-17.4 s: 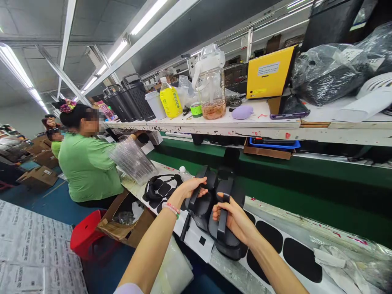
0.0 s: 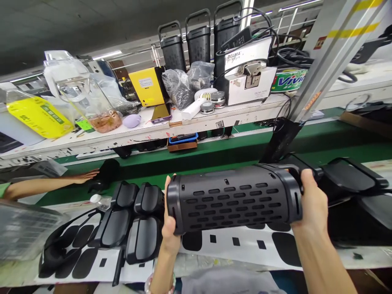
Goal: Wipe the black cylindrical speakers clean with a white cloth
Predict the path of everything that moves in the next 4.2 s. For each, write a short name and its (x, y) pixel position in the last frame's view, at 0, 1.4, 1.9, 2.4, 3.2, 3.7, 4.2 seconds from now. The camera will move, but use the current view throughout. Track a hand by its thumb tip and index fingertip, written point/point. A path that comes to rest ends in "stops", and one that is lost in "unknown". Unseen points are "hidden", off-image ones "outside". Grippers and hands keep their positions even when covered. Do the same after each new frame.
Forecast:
black cylindrical speaker: (234, 198) (265, 221) (247, 221) (220, 212) (207, 223) (220, 214) (225, 210)
left hand: (166, 212)/(177, 194) (186, 217)/(186, 194) unknown

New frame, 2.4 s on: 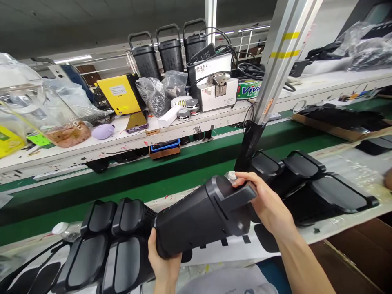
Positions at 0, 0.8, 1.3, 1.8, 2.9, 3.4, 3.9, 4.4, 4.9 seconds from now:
black cylindrical speaker: (202, 217) (189, 232) (202, 220) (206, 215) (238, 230) (212, 221) (197, 205) (196, 228) (195, 229)
right hand: (259, 184)/(236, 175) (254, 197)/(240, 190) (272, 205)/(250, 174) (259, 197)/(250, 200) (321, 173)/(304, 200) (242, 185)/(238, 194) (248, 200)/(233, 187) (189, 190)/(185, 153) (194, 194)/(191, 158)

